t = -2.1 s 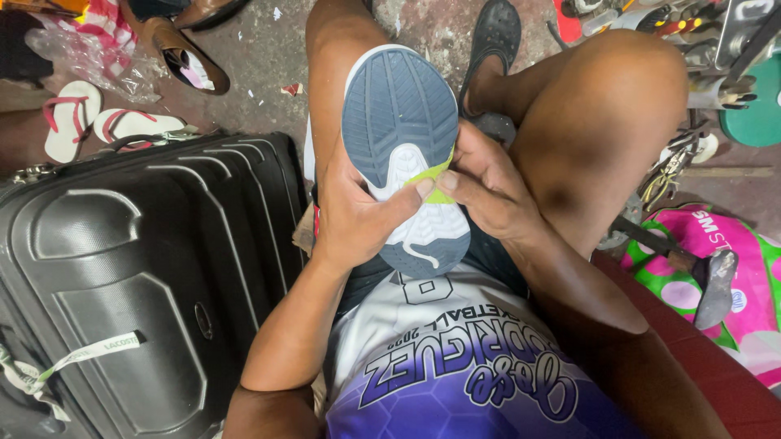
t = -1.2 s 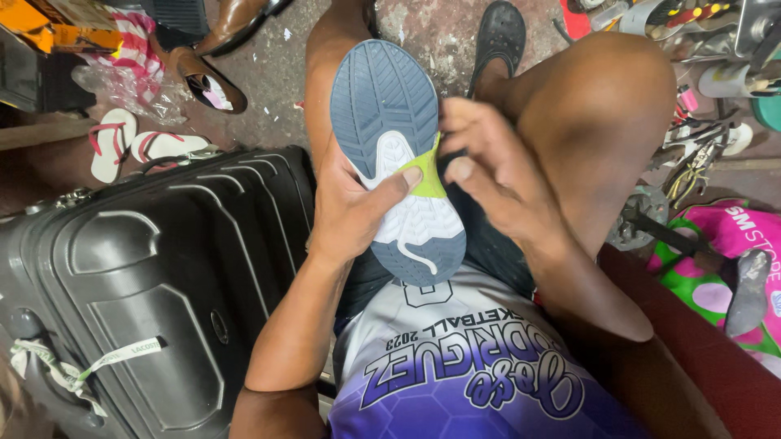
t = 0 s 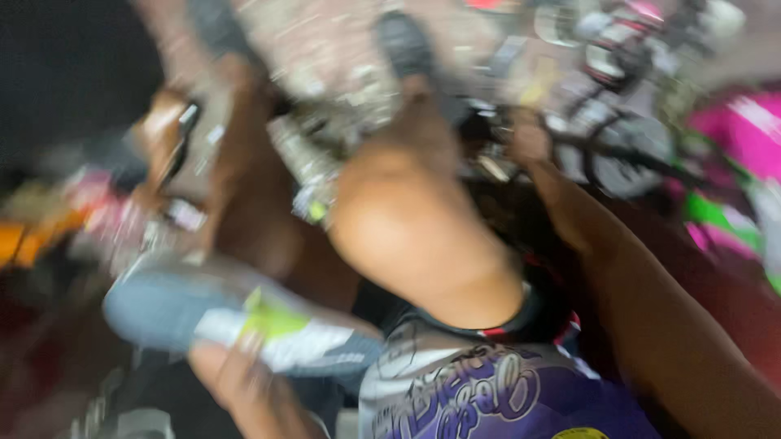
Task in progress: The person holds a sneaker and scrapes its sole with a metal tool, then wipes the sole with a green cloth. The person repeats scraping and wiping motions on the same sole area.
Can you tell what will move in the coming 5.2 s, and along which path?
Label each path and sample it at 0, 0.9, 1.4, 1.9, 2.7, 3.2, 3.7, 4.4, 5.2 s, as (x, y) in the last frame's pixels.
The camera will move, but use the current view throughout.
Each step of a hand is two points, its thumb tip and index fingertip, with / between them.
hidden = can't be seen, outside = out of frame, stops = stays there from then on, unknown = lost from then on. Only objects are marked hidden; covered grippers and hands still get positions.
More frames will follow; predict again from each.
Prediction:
sneaker with gray and white sole: (238, 323) (296, 313) (310, 308) (320, 297) (326, 290) stops
lime green patch: (272, 320) (323, 319) (332, 315) (342, 310) (347, 305) stops
metal utility knife: hidden (504, 86) (408, 280) (366, 293) (382, 276) (391, 269) (387, 279) (383, 278) (410, 256)
left hand: (260, 323)/(225, 282) (312, 326)/(272, 260) (323, 314)/(288, 261) (335, 310)/(301, 251) (339, 306)/(307, 246) (346, 307)/(312, 247) (348, 308)/(315, 252) (346, 308)/(311, 245) (344, 308)/(314, 245)
right hand: (508, 133)/(513, 102) (509, 68)/(502, 61) (408, 284)/(396, 268) (385, 292)/(392, 287) (427, 266)/(409, 269) (431, 255)/(417, 258) (421, 272)/(395, 269) (404, 272)/(410, 270) (438, 270)/(453, 237)

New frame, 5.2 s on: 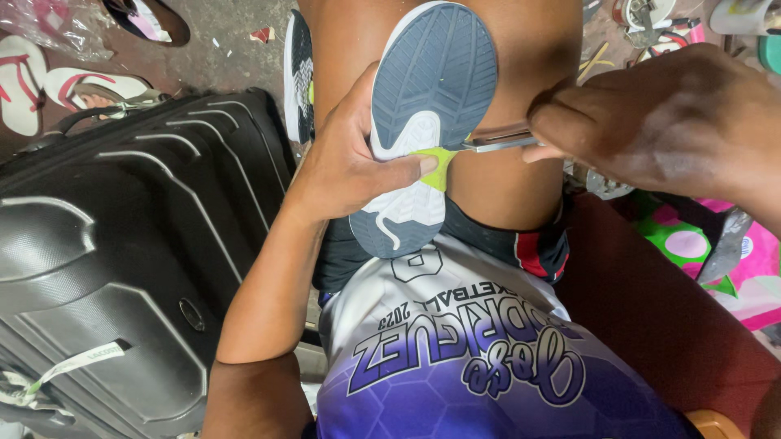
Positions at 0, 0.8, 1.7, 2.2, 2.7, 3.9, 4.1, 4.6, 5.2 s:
sneaker with gray and white sole: (419, 134) (421, 134) (422, 136) (407, 137) (395, 149) (390, 167) (404, 163) (433, 169) (435, 162)
lime green patch: (436, 166) (438, 166) (436, 165) (428, 170) (420, 183) hidden hidden hidden hidden
metal utility knife: (512, 139) (510, 143) (507, 143) (614, 102) (521, 84) (669, 34) (615, 133) (504, 173) (505, 165)
left hand: (428, 164)/(428, 70) (431, 164)/(423, 70) (427, 164)/(425, 74) (418, 171)/(406, 69) (407, 157)/(380, 60) (348, 114)/(366, 62) (353, 103)/(381, 49) (383, 91)/(418, 65) (407, 95)/(427, 65)
right hand: (542, 163)/(582, 130) (578, 154)/(558, 129) (543, 163)/(566, 139) (555, 147)/(560, 116) (446, 158)/(483, 128) (701, 73)/(660, 66) (630, 152)/(614, 115) (522, 196)/(499, 148) (522, 187)/(498, 147)

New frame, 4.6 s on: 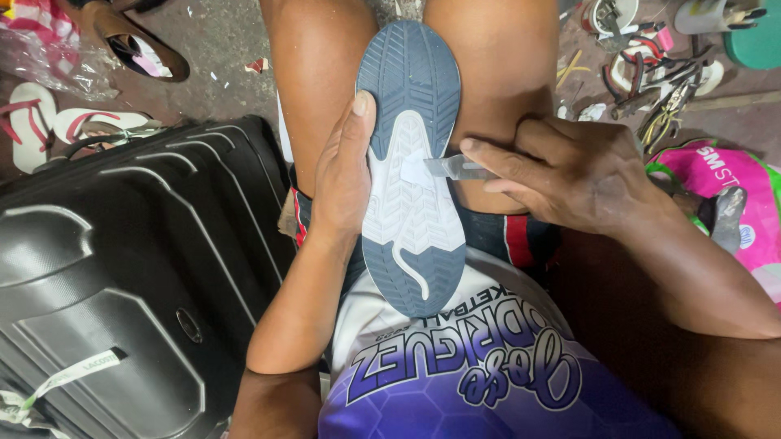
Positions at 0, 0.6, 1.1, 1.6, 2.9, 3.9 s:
metal utility knife: (473, 167) (477, 162) (477, 156) (479, 155) (485, 151) (498, 137)
left hand: (355, 99)/(390, 77) (379, 103)/(399, 77) (387, 109)/(402, 74) (393, 109)/(405, 74) (392, 109)/(406, 78) (393, 114)/(409, 88)
right hand: (494, 190)/(465, 143) (496, 182)/(467, 144) (495, 180)/(472, 140) (495, 175)/(470, 138) (505, 172)/(480, 130) (510, 149)/(487, 125)

